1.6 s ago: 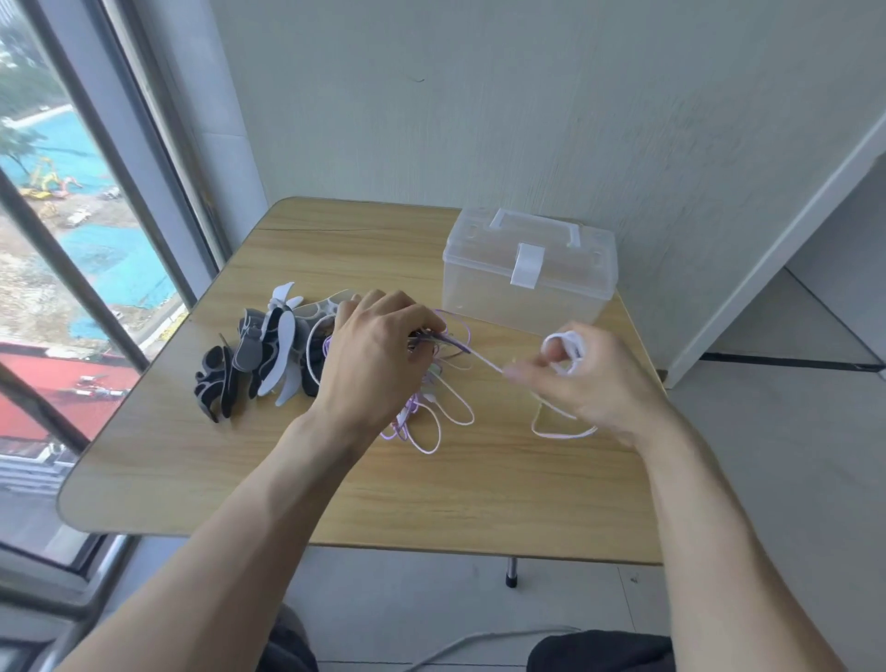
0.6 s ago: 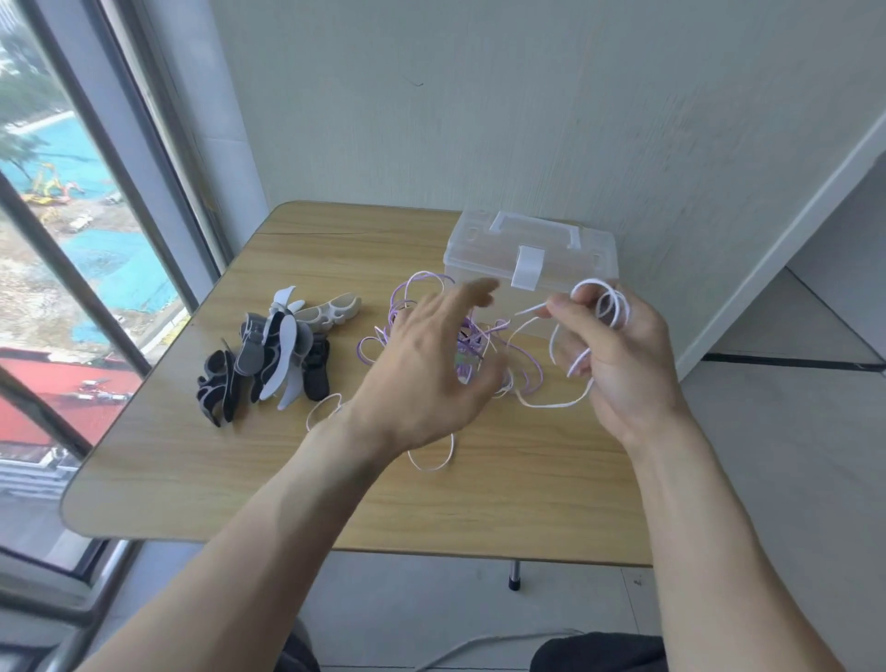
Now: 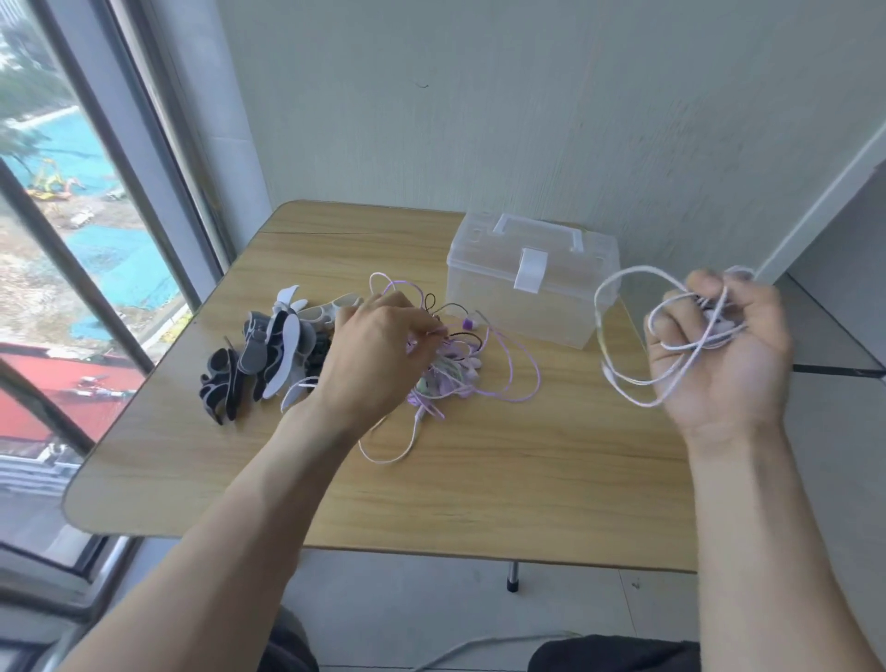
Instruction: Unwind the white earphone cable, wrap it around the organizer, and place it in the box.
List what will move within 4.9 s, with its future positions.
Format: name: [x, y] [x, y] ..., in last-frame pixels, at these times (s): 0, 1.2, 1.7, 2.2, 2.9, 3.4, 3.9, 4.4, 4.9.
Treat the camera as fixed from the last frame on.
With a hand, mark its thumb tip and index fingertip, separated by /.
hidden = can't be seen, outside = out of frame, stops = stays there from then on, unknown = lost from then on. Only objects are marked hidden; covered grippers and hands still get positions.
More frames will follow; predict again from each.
white earphone cable: [678, 333] [607, 396] [557, 484] [590, 414] [603, 407] [596, 404] [481, 457] [484, 376] [439, 415]
tangled bunch of earphones: [446, 360] [414, 348] stops
left hand: [442, 331]/[445, 332] [366, 335]/[383, 343] [459, 374]/[434, 399] [393, 315]/[425, 309] [417, 345]/[441, 328] [444, 411]/[467, 430] [419, 387]/[441, 370] [452, 388]/[453, 410] [420, 346]/[441, 328]
right hand: [701, 277]/[731, 294] [605, 370]/[612, 380] [478, 386]/[470, 324] [465, 363]/[456, 402] [455, 402]/[455, 439] [480, 410]/[483, 436] [491, 471]/[492, 497] [505, 372]/[511, 400] [443, 441]/[425, 459]

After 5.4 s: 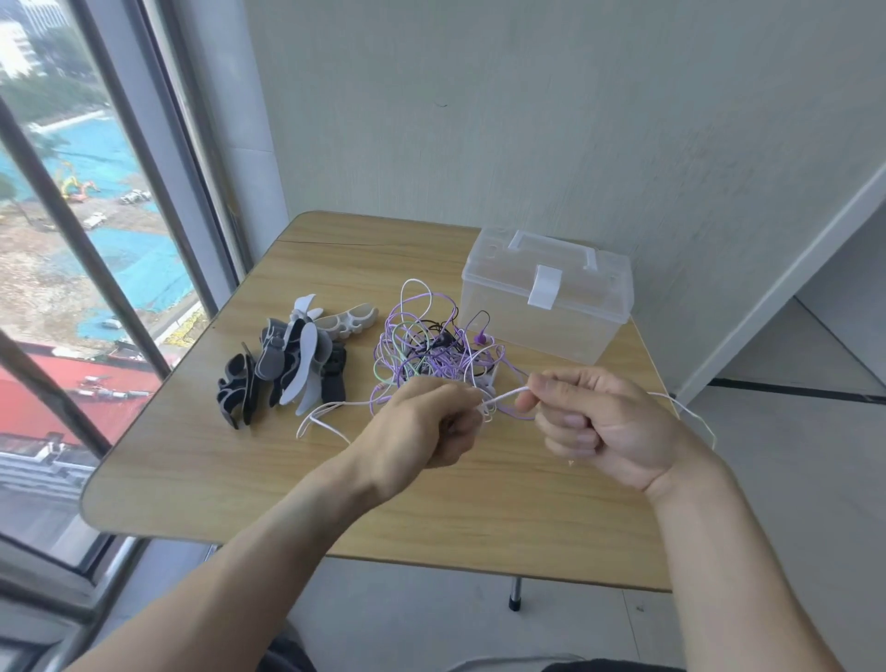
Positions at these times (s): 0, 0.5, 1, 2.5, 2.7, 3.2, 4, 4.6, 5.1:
white earphone cable: [505, 395] [441, 408] [502, 387] [412, 342] [464, 438] [503, 480] [485, 422] [489, 428] [440, 414]
left hand: [478, 398]/[443, 425] [410, 338]/[421, 340] [481, 394]/[479, 441] [409, 331]/[433, 342] [462, 384]/[456, 413] [397, 338]/[417, 368] [458, 363]/[409, 419] [485, 384]/[423, 462] [431, 339]/[458, 361]
right hand: [533, 390]/[520, 415] [454, 441]/[425, 429] [499, 385]/[505, 399] [431, 467]/[428, 495] [456, 458]/[445, 494] [486, 423]/[489, 455] [497, 427]/[509, 457] [503, 424]/[495, 461] [447, 465]/[462, 504]

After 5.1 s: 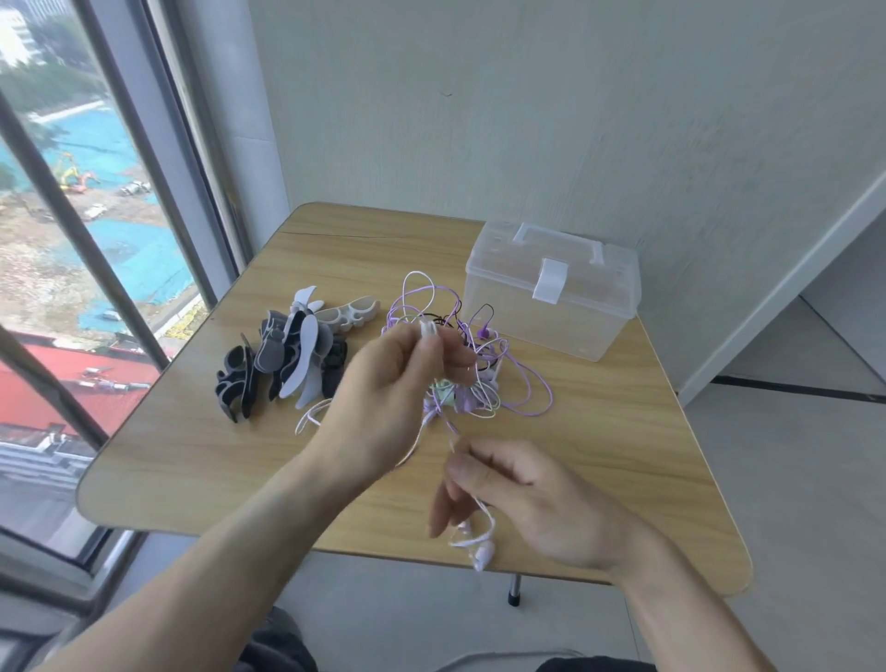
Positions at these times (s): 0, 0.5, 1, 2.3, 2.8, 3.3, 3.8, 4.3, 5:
white earphone cable: [443, 409] [469, 404] [468, 374] [447, 408] [468, 406] [468, 409] [505, 389] [504, 390] [476, 434]
gray clip cable organizer: [303, 355] [303, 355] [303, 355] [303, 355] [312, 336] [325, 334] [475, 349] [462, 368] [453, 428]
left hand: [434, 333]/[462, 355] [467, 334]/[415, 400] [480, 383]/[458, 418] [433, 378]/[417, 379] [317, 344]/[287, 332] [322, 335]/[310, 323] [467, 367]/[475, 367] [481, 393]/[484, 333] [530, 462]/[477, 413]
right hand: [450, 461]/[465, 502] [519, 413]/[513, 454] [459, 460]/[446, 492] [449, 415]/[442, 427] [491, 398]/[480, 406] [488, 400]/[479, 410] [512, 379]/[492, 397] [513, 385]/[501, 404] [475, 455]/[477, 460]

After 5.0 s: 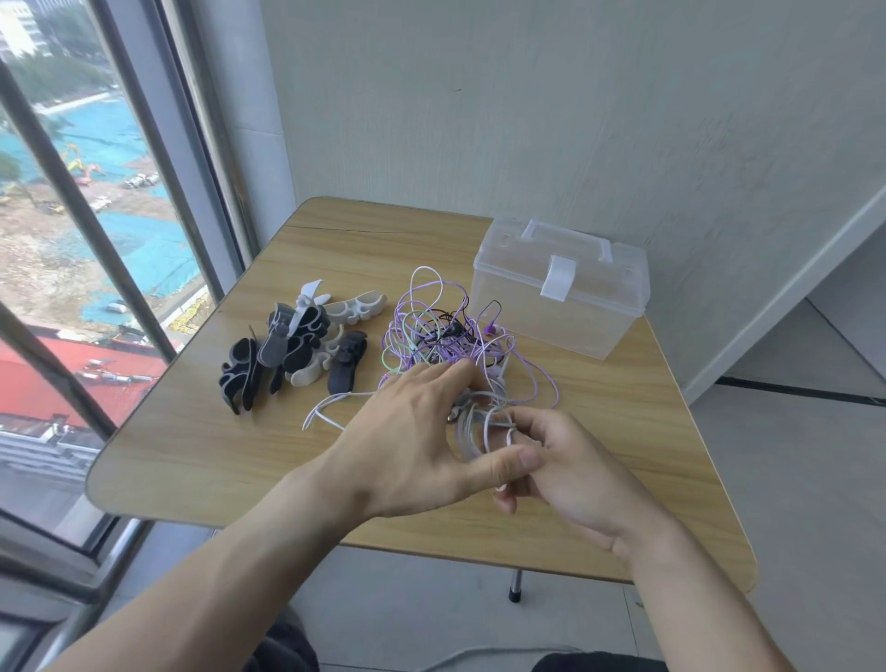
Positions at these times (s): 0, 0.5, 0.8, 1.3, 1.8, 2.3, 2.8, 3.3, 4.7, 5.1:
white earphone cable: [485, 430] [491, 429] [499, 439] [481, 435] [495, 449] [483, 410] [531, 388] [498, 379] [499, 366] [541, 356]
gray clip cable organizer: [464, 423] [468, 426] [467, 417] [468, 420] [495, 408] [490, 374] [514, 370] [492, 351] [507, 356] [563, 351]
left hand: [539, 457]/[485, 409] [529, 456]/[484, 416] [502, 419]/[467, 418] [506, 410]/[467, 432] [481, 391]/[489, 424] [485, 362]/[498, 367] [505, 386]/[516, 358] [475, 373]/[492, 332] [473, 350]/[499, 374] [539, 372]/[535, 330]
right hand: [483, 450]/[485, 455] [490, 441]/[487, 473] [494, 448]/[477, 475] [477, 450]/[476, 477] [486, 445]/[481, 478] [473, 402]/[446, 437] [512, 393]/[531, 393] [498, 394]/[508, 399] [527, 365]/[511, 370] [561, 341]/[535, 358]

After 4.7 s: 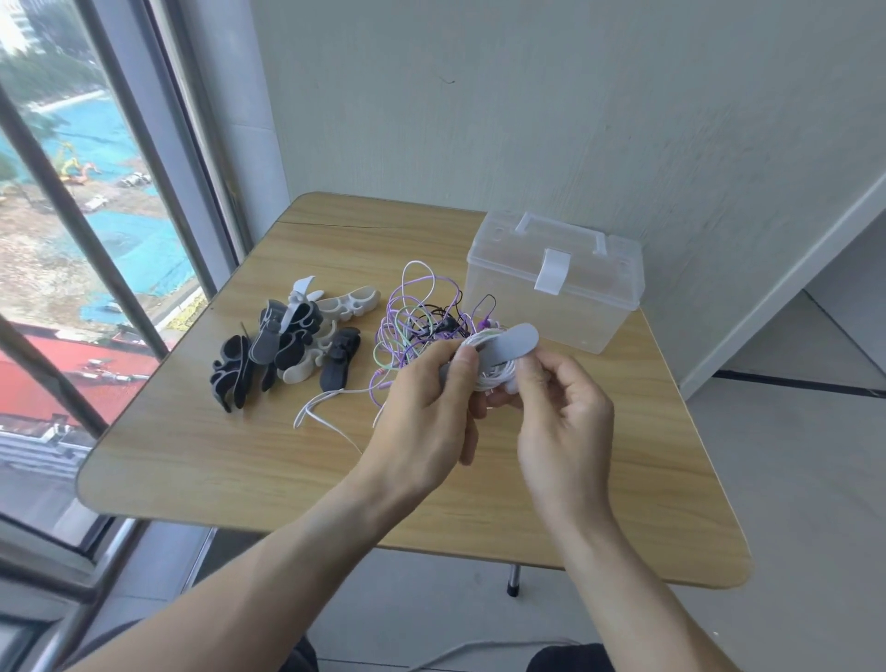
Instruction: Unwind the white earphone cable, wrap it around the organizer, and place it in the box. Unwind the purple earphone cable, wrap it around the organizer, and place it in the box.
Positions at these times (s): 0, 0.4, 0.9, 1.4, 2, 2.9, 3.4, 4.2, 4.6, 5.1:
white earphone cable: [491, 360] [536, 351] [600, 349] [602, 346] [597, 328] [639, 308] [534, 297] [511, 296] stops
gray clip cable organizer: [498, 351] [552, 344] [604, 356] [605, 347] [629, 331] [668, 303] [529, 295] [505, 294] stops
clear plastic lidded box: [554, 278] [554, 278] [554, 278] [561, 271] [573, 281] [572, 295] [592, 287] [586, 293] stops
left hand: [465, 345]/[491, 368] [530, 366]/[528, 324] [502, 274]/[508, 254] [533, 293]/[550, 249] [583, 188]/[587, 193] [479, 267]/[487, 274] [483, 275]/[491, 275] [465, 241]/[489, 236] [447, 378]/[429, 324] [443, 355]/[427, 358]
right hand: [520, 359]/[504, 364] [554, 335]/[528, 352] [624, 322]/[613, 339] [628, 303]/[629, 345] [623, 285]/[611, 326] [649, 269]/[651, 297] [526, 272]/[545, 283] [544, 264]/[544, 288] [544, 354]/[567, 310] [473, 383]/[475, 361]

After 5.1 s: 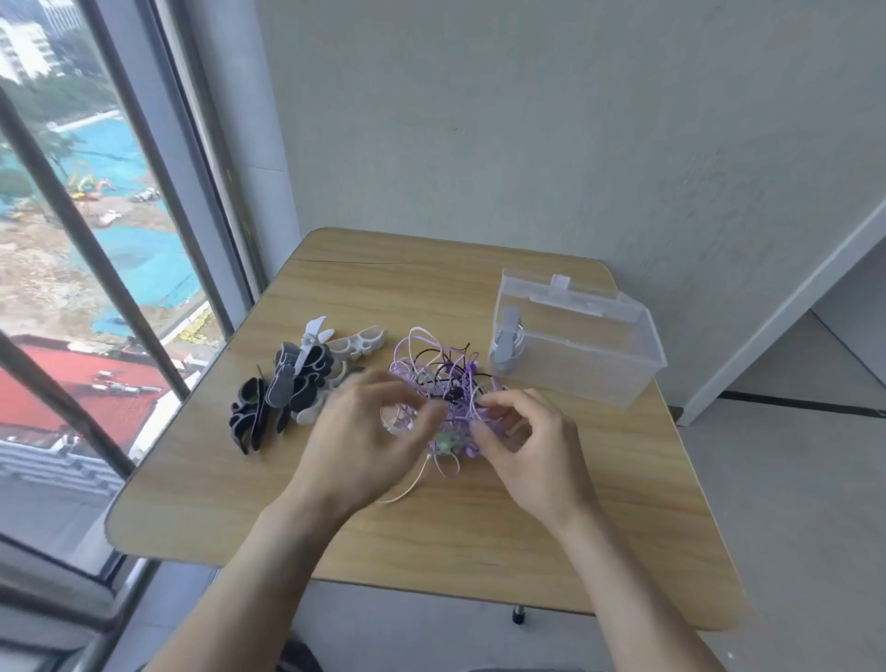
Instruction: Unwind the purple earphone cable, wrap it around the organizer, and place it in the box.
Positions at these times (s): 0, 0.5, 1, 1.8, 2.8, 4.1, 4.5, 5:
tangled bunch of earphones: [443, 399] [449, 406] [453, 430] [413, 490] stops
purple earphone cable: hidden hidden hidden [464, 297] [418, 136] [462, 134] [476, 105] [533, 80]
left hand: [446, 406]/[432, 406] [395, 361]/[401, 365] [438, 380]/[440, 384] [475, 251]/[474, 270] [346, 172]/[339, 173] [461, 107]/[456, 156] [468, 225]/[464, 162] [476, 334]/[451, 301]
right hand: [475, 426]/[477, 405] [496, 431]/[494, 427] [497, 417]/[522, 444] [463, 302]/[462, 301] [583, 212]/[567, 211] [474, 102]/[476, 174] [509, 101]/[522, 119] [558, 35]/[547, 71]

